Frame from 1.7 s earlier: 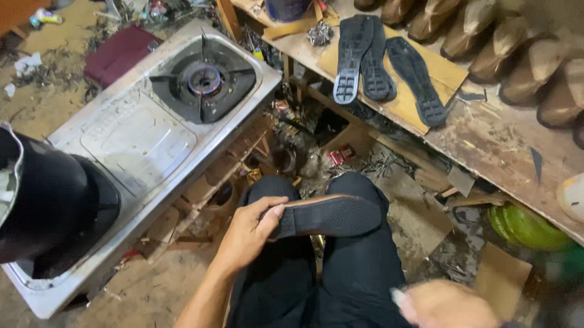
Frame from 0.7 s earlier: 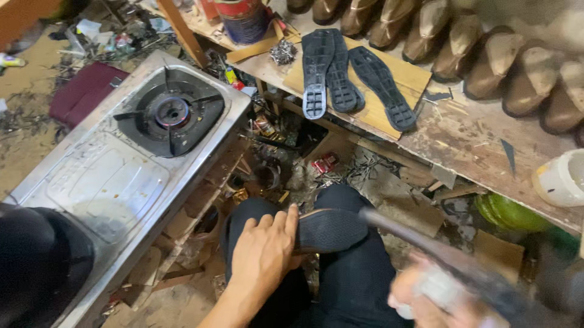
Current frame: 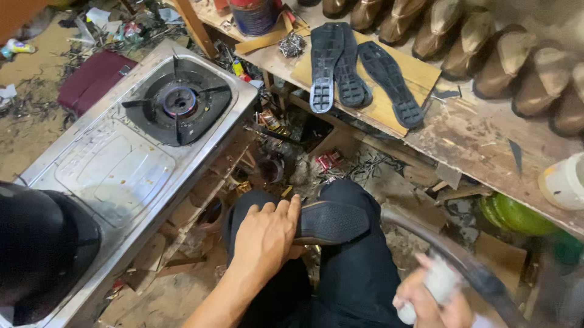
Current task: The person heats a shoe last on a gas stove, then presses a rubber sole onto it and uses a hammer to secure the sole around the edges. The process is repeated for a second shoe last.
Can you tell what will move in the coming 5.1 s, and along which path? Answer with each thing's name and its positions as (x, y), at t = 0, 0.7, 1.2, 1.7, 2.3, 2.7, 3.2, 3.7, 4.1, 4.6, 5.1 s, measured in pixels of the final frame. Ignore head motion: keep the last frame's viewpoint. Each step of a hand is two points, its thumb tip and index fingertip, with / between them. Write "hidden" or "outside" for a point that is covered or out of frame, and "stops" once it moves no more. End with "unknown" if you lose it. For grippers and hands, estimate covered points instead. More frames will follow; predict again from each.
brown shoe on last with black sole: (318, 224) (312, 221) (312, 221) (314, 223) (305, 219) (305, 223) (303, 236) (309, 238) (311, 264) (323, 269) (346, 250)
hammer with white wrapped handle: (443, 276) (441, 259) (430, 272) (440, 300) (364, 227) (362, 231) (369, 244) (404, 236) (490, 161) (498, 168) (498, 168)
left hand: (296, 253)/(294, 197) (292, 251)/(268, 202) (289, 249)/(268, 208) (289, 253)/(268, 211) (281, 224)/(272, 201) (279, 225)/(271, 201) (281, 266)/(264, 219) (278, 273)/(267, 223) (278, 307)/(269, 262) (304, 321)/(287, 272) (349, 300)/(321, 247)
right hand: (416, 282)/(416, 254) (387, 247)/(396, 223) (380, 289)/(378, 254) (403, 304)/(396, 270) (345, 246)/(349, 232) (344, 250)/(350, 234) (364, 274)/(373, 253) (393, 268)/(400, 256) (490, 188)/(507, 170) (362, 288)/(362, 237) (372, 267)/(380, 222)

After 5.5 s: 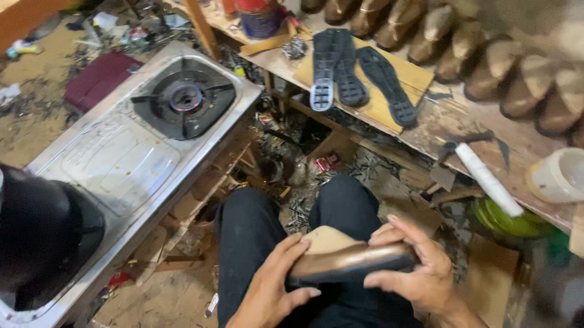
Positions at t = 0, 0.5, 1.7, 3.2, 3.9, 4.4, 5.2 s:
brown shoe on last with black sole: (342, 258) (335, 299) (334, 268) hidden hidden hidden hidden
left hand: (316, 296)/(307, 243) (344, 318)/(332, 259) (326, 261)/(311, 213) (294, 178)/(288, 171) (296, 175)/(289, 173) (292, 174)/(286, 173) (343, 231)/(312, 170)
right hand: (366, 280)/(387, 220) (340, 315)/(333, 286) (350, 301)/(348, 258) outside (364, 64)/(360, 54) (404, 48)/(406, 34) (356, 215)/(338, 187)

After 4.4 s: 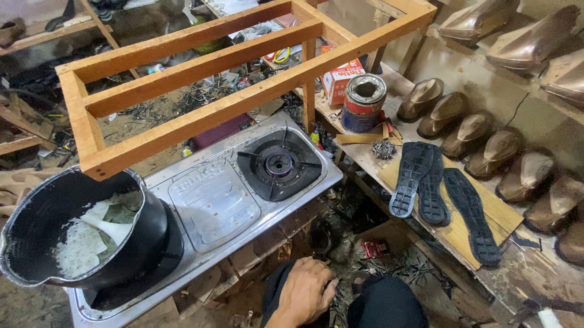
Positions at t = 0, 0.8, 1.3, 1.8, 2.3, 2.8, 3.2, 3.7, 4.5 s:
brown shoe upper on last: hidden outside outside outside outside outside outside outside (328, 177)
left hand: (335, 285)/(329, 281) outside/(361, 303) outside/(363, 326) outside outside outside outside outside (301, 280)/(304, 273)
right hand: (482, 206)/(486, 193) outside/(379, 325) outside outside outside outside outside outside (341, 180)/(345, 170)

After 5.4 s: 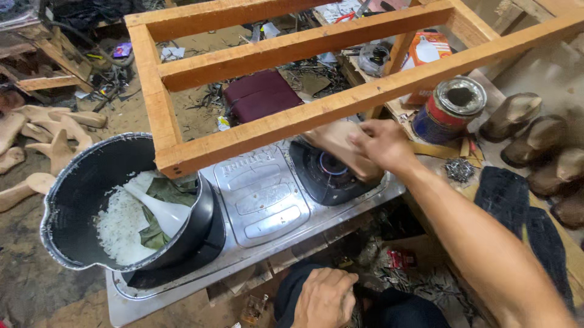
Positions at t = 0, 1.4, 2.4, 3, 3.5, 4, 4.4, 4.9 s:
brown shoe upper on last: (345, 148) outside hidden hidden hidden outside outside outside
black rubber sole: (550, 255) (564, 260) (346, 219) (306, 166) (329, 139) (509, 306) outside outside
left hand: (348, 295)/(354, 279) outside (346, 259)/(341, 234) (337, 237)/(331, 216) (376, 327)/(372, 311) outside outside outside
right hand: (344, 131)/(349, 124) outside (390, 263)/(397, 258) (332, 173)/(335, 164) (346, 154)/(354, 143) outside/(516, 308) outside outside

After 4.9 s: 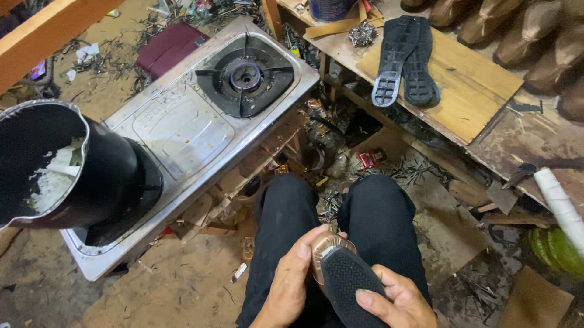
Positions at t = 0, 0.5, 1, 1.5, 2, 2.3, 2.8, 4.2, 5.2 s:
brown shoe upper on last: (330, 255) (331, 250) (330, 259) (322, 273) (332, 278) (333, 282) (332, 291) (338, 302) (343, 219)
black rubber sole: (354, 290) (349, 286) (347, 295) (328, 306) (324, 310) (319, 313) (313, 321) outside (347, 248)
left hand: (302, 244)/(327, 228) (305, 249)/(332, 233) (318, 273)/(323, 244) (307, 281)/(312, 260) (312, 291)/(313, 276) (310, 305)/(311, 283) (298, 302)/(294, 294) (320, 317)/(313, 302) (336, 240)/(332, 231)
right hand: (363, 293)/(353, 286) (360, 290)/(350, 282) (357, 302)/(356, 299) (342, 318)/(331, 304) (337, 321)/(331, 312) (332, 326)/(334, 319) (333, 323)/outside outside/(365, 326) (355, 248)/(360, 235)

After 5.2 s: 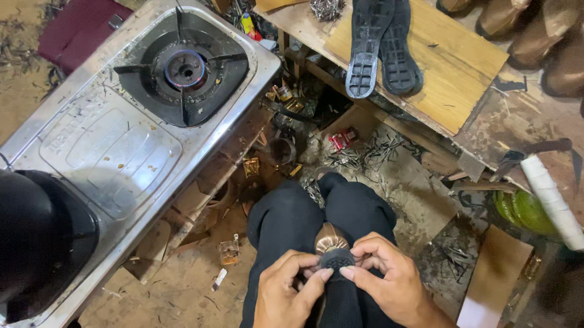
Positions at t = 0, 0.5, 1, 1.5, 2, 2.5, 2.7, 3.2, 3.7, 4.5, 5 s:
brown shoe upper on last: (330, 242) (329, 231) (333, 245) (336, 298) (334, 320) outside outside outside outside outside outside
black rubber sole: (339, 278) (337, 262) (343, 281) outside outside outside outside outside outside outside outside
left hand: (326, 272)/(320, 260) (326, 253)/(318, 247) (330, 279)/(326, 234) outside/(331, 298) outside outside outside outside outside outside outside
right hand: (347, 273)/(351, 257) (347, 256)/(352, 246) (354, 274)/(358, 259) (359, 327)/(363, 304) outside/(367, 325) outside outside outside outside outside outside

